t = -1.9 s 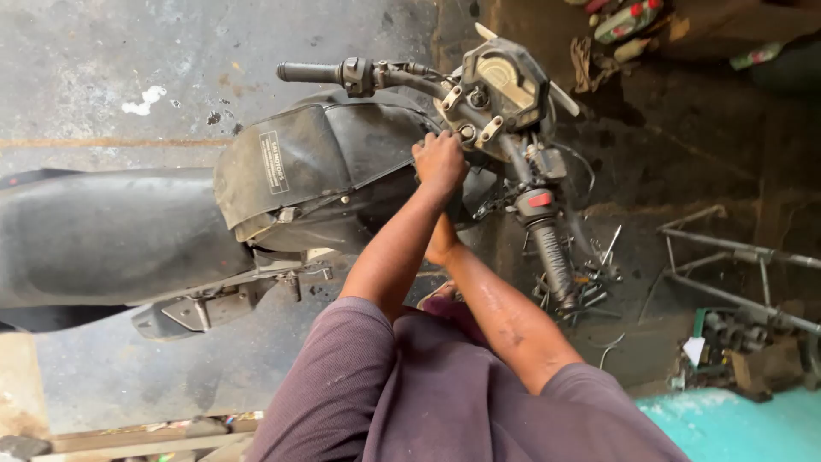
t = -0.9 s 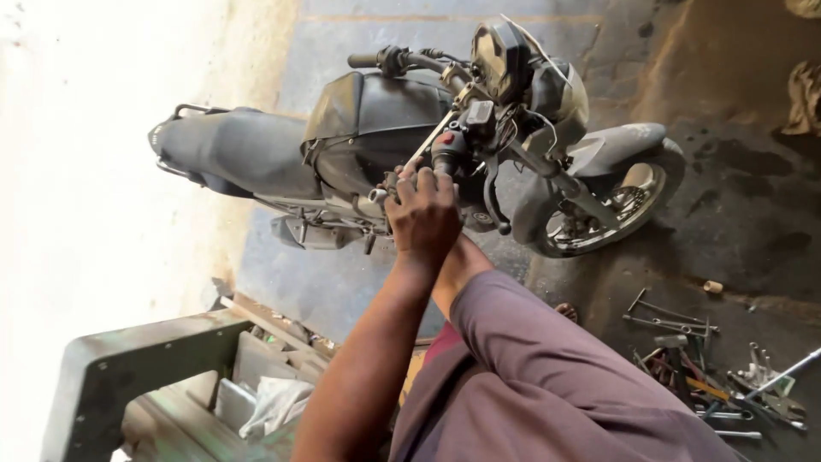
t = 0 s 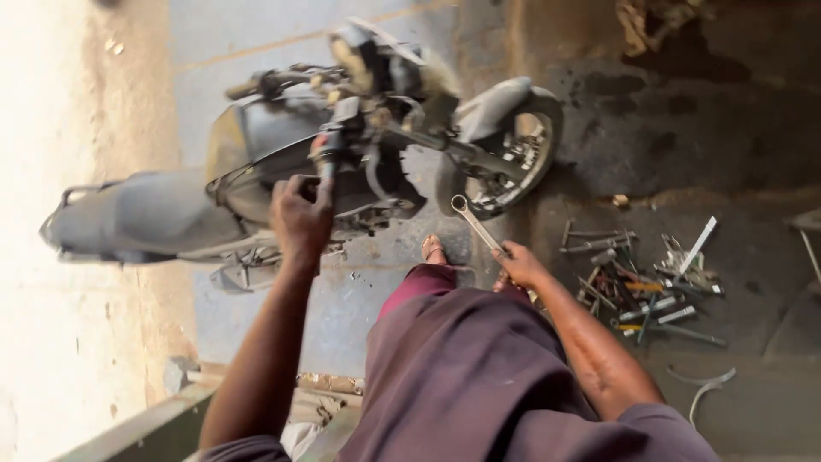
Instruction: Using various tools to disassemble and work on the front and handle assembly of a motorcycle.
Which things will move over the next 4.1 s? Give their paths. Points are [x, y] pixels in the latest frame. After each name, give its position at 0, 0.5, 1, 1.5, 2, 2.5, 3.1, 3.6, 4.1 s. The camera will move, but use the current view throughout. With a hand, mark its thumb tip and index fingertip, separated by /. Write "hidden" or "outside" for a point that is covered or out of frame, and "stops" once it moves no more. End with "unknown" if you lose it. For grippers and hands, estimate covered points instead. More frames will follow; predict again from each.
silver ring spanner: [495, 249] [361, 201] [327, 163] [391, 162] [408, 295] [410, 301] [423, 319] [428, 330] [481, 328]
dark greasy rag: [309, 191] [234, 161] [227, 137] stops
steering stem nut: [332, 100] [332, 100] [332, 100] [362, 114] [351, 106] [339, 97] stops
left hand: [328, 179]/[315, 185] [195, 144]/[193, 139] [207, 131]/[189, 110] [281, 108]/[289, 104] [334, 99]/[332, 96] [340, 109]/[334, 100] [334, 126]/[314, 94] [342, 130]/[309, 99] [342, 132]/[316, 111]
right hand: [494, 253]/[494, 257] [360, 199]/[362, 207] [325, 155]/[326, 160] [390, 166]/[396, 179] [402, 293]/[415, 304] [406, 300]/[414, 312] [419, 320]/[420, 336] [424, 328]/[426, 345] [475, 328]/[488, 336]

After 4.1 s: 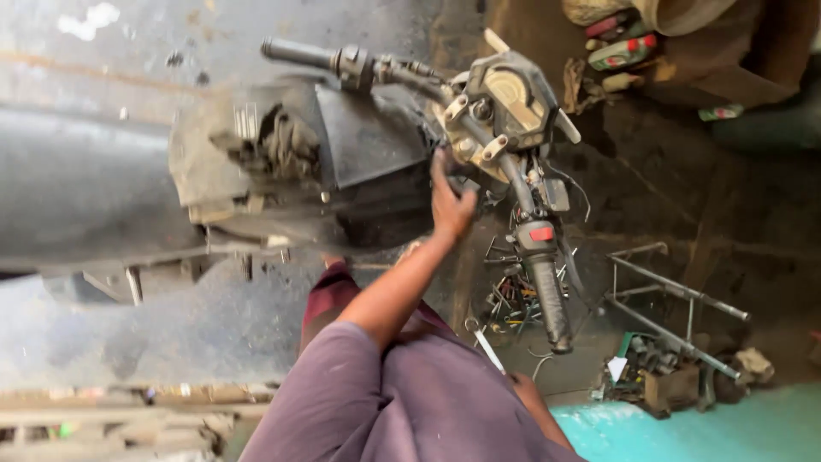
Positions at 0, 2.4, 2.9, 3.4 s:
silver ring spanner: [500, 367] hidden [525, 335] [523, 336]
left hand: [473, 187]/[437, 146] [487, 156]/[445, 127] [480, 175]/[447, 143] [476, 189]/[453, 154]

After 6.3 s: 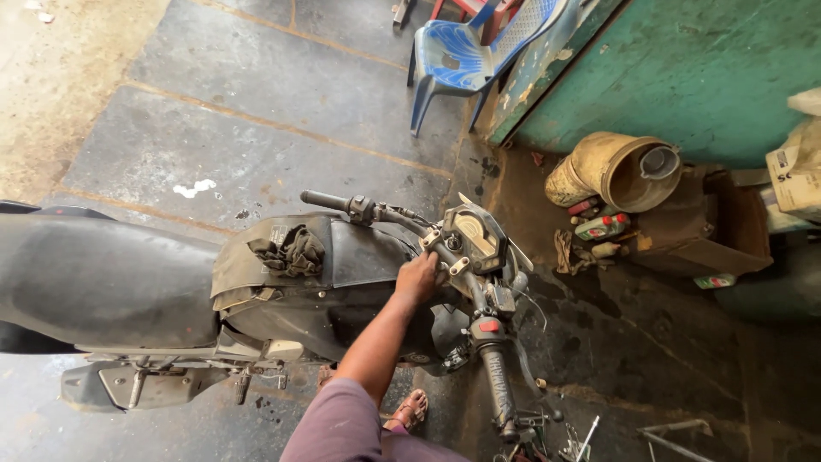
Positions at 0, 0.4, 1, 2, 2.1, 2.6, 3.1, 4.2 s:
steering stem nut: [443, 267] [441, 268] [439, 269] [436, 270] [435, 270] [437, 271] [432, 268] [429, 277]
left hand: [446, 273]/[436, 262] [439, 276]/[434, 268] [444, 269]/[429, 266] [442, 275]/[422, 263] [442, 279]/[427, 267] [446, 281]/[432, 275] [434, 264]/[426, 278] [440, 279]/[435, 269]

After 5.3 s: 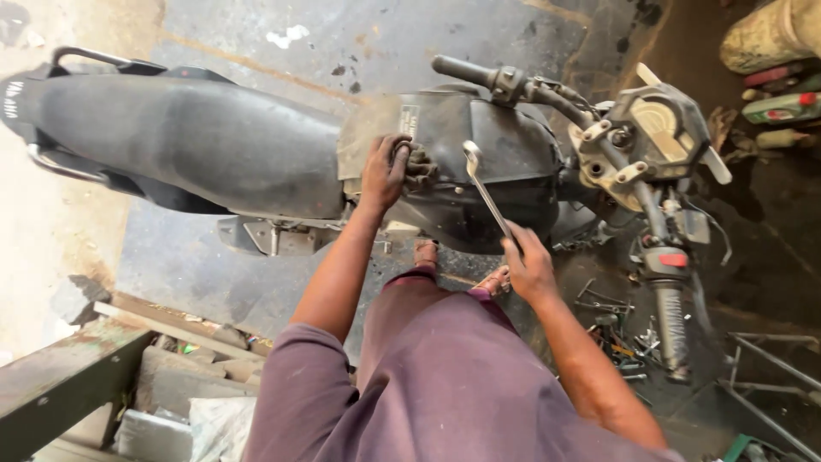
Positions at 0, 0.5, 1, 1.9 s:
silver ring spanner: [494, 209] [444, 165] [437, 168] [444, 162]
dark greasy rag: [413, 167] [424, 153] [408, 166] [411, 165]
left hand: [405, 145]/[408, 136] [439, 138]/[434, 132] [431, 169]/[428, 154] [427, 183]/[430, 148]
right hand: [508, 241]/[507, 221] [454, 208]/[455, 173] [438, 214]/[452, 173] [457, 204]/[464, 173]

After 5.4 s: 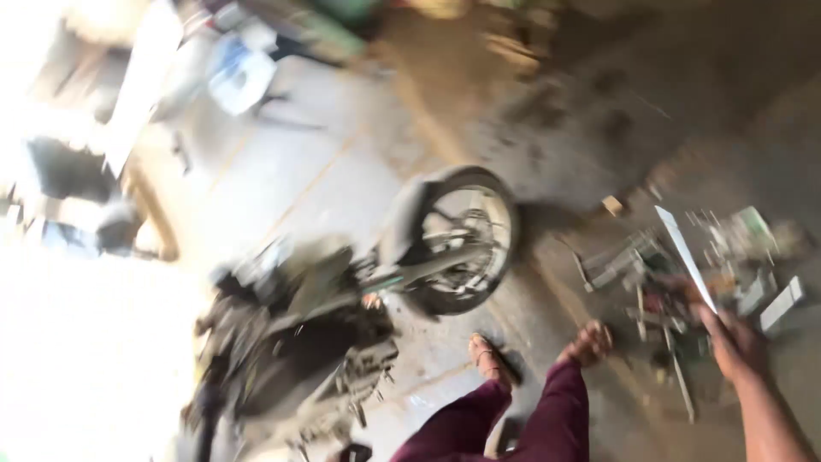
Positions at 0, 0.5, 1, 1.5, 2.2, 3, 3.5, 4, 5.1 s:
T-handle socket wrench: [693, 269] [401, 384] [278, 368] [264, 347] [234, 365] [246, 365] [261, 363] [268, 359] [270, 358]
right hand: [708, 317]/[700, 314] [442, 424]/[438, 406] [294, 398]/[297, 371] [276, 364]/[284, 356] [307, 394]/[311, 374] [249, 406]/[233, 390] [287, 396]/[297, 383] [294, 421]/[309, 414] [298, 407]/[297, 389]

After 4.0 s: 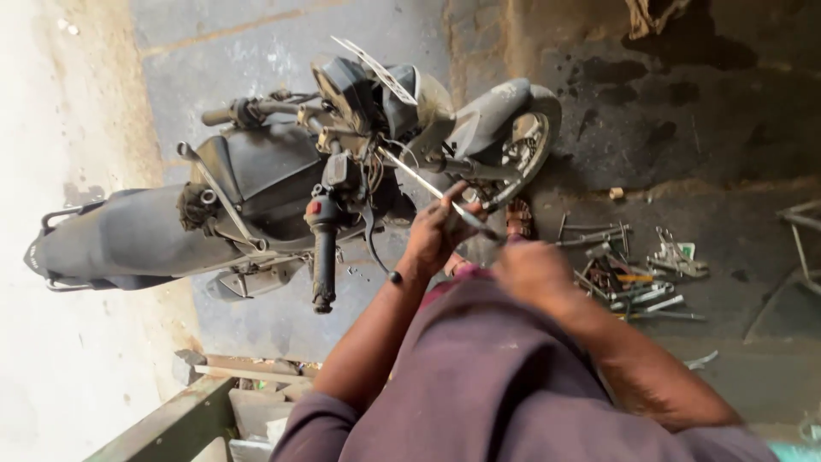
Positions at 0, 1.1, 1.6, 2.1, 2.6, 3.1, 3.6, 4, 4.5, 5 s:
T-handle socket wrench: [443, 196] [448, 197] [449, 198] [497, 240] [704, 181] outside outside outside outside outside
motorcycle handlebar and front assembly: [317, 128] [317, 128] [317, 128] [317, 128] [320, 129] [323, 124] [323, 124] [329, 157] [359, 157] [328, 149]
left hand: [446, 197]/[463, 186] [452, 197]/[461, 185] [451, 201]/[457, 188] [530, 265]/[527, 256] [360, 219]/[320, 206] [293, 203]/[287, 221] [252, 189]/[265, 207] [205, 78]/[203, 118] [210, 79]/[236, 109] outside
right hand: [489, 263]/[496, 262] [511, 254]/[502, 239] [480, 271]/[471, 257] [546, 308]/[540, 278] [696, 217]/[708, 178] outside outside outside outside outside

